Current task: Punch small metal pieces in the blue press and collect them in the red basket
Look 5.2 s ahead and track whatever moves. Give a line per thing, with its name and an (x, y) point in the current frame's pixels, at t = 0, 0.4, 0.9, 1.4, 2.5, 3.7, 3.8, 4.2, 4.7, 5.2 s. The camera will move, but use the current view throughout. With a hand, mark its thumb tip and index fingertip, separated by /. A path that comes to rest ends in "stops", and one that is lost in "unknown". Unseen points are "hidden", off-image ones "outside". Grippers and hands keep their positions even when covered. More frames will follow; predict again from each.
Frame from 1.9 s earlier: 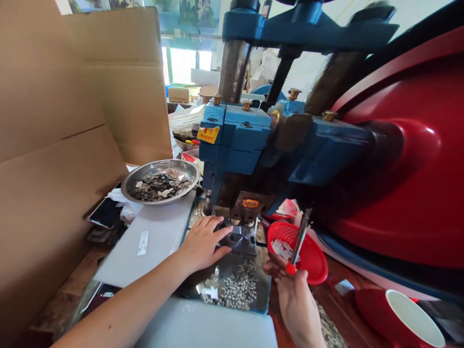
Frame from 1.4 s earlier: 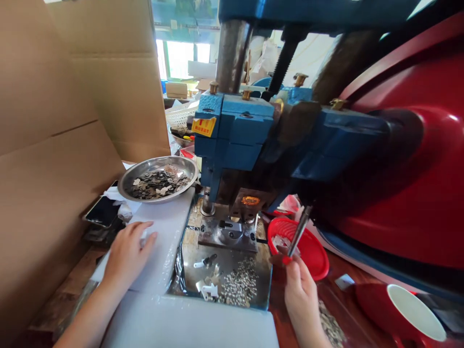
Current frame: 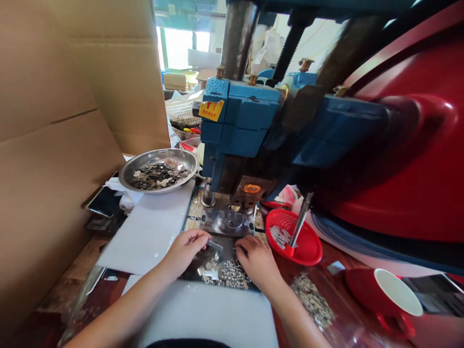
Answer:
flat metal plate with holes: (213, 244) (207, 242) (212, 237) (221, 240) (233, 209) (231, 216) (231, 216) (229, 214) (234, 214) (236, 215)
small dark metal tab: hidden hidden hidden hidden hidden (214, 245) (215, 247) (215, 241) (224, 214) (230, 213)
left hand: (208, 236)/(212, 238) (204, 241)/(205, 232) (207, 236)/(209, 229) (217, 241)/(216, 227) (226, 211)/(230, 203) (210, 248)/(214, 244) (211, 247)/(214, 248) (209, 238)/(214, 240) (218, 210)/(222, 211) (226, 209)/(228, 210)
right hand: (241, 246)/(237, 249) (240, 241)/(237, 244) (240, 221)/(232, 214) (232, 241)/(227, 243) (240, 215)/(240, 212) (247, 238)/(245, 236) (248, 238)/(246, 237) (237, 213)/(235, 215) (233, 224)/(231, 216) (237, 224)/(233, 215)

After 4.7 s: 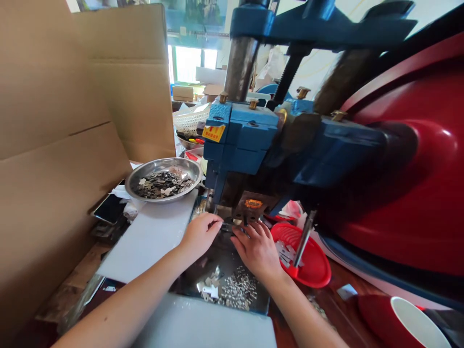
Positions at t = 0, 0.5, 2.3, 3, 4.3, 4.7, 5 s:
flat metal plate with holes: (235, 227) (237, 228) (238, 231) (287, 247) hidden hidden hidden
left hand: (219, 222)/(224, 223) (227, 221)/(230, 222) (204, 238)/(205, 232) (208, 265)/(211, 263) (209, 266)/(213, 263) stops
right hand: (234, 238)/(232, 229) (238, 237)/(235, 228) (306, 271)/(270, 250) (281, 251)/(282, 249) (240, 234)/(236, 232) (257, 252)/(249, 241) (316, 336)/(303, 317)

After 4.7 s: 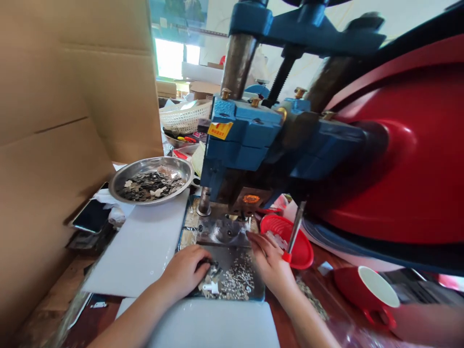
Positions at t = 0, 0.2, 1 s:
left hand: (207, 264)/(212, 260) (208, 262)/(212, 257) outside
right hand: (253, 245)/(245, 235) (308, 313)/(296, 298) unknown

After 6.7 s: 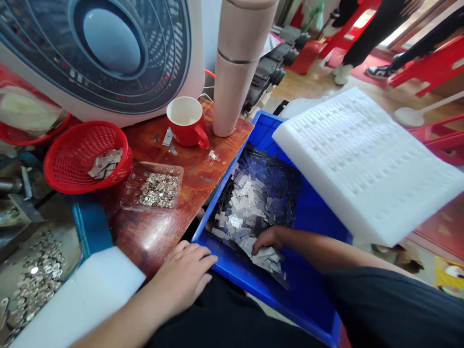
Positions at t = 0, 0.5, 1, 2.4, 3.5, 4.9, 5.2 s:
handful of flat metal plates: (264, 255) (253, 237) (227, 241) outside outside stops
left hand: (210, 274)/(220, 262) (213, 263)/(220, 242) (210, 241)/(206, 212) unknown
right hand: (255, 254)/(255, 257) (246, 229)/(242, 237) (215, 225)/(206, 235) unknown

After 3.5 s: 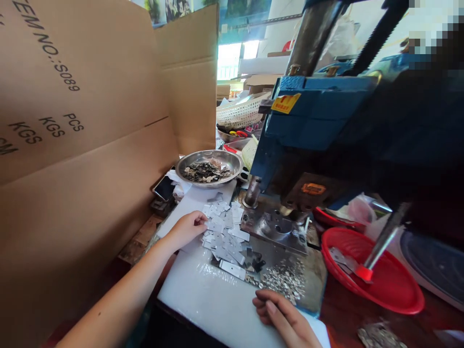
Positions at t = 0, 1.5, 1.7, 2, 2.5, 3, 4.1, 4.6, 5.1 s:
gray metal strip: hidden hidden hidden hidden (243, 302) (252, 276) (313, 282) hidden hidden
left hand: (207, 227)/(208, 223) (157, 255)/(156, 255) (169, 248)/(179, 242) (197, 241)/(198, 241) (231, 272)/(227, 276) (251, 276)/(255, 283) (259, 286)/(266, 283) (260, 309)/(268, 305) (220, 257)/(223, 253)

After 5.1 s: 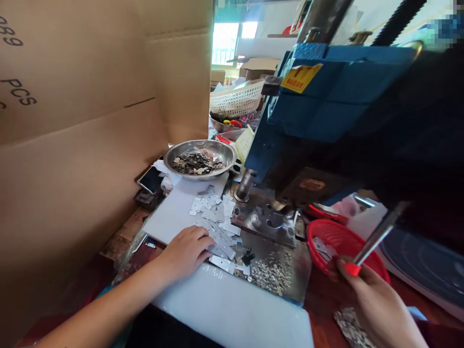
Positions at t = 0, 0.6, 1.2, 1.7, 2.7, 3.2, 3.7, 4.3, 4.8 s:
flat metal plate with holes: hidden (231, 241) (249, 251) (274, 216) (272, 212) (266, 213) (271, 215) (276, 211) (274, 211)
left hand: (210, 252)/(213, 248) (225, 246)/(225, 247) (251, 259)/(254, 233) (268, 213)/(270, 213) (265, 210)/(270, 200) (243, 251)/(243, 245) (241, 250)/(242, 246) (268, 206)/(271, 208) (264, 208)/(267, 207)
right hand: (334, 258)/(335, 260) (281, 270)/(274, 269) (255, 275)/(249, 281) (284, 217)/(278, 217) (271, 222)/(268, 213) (267, 229)/(267, 215) (280, 239)/(277, 226) (285, 223)/(274, 213) (284, 224)/(271, 213)

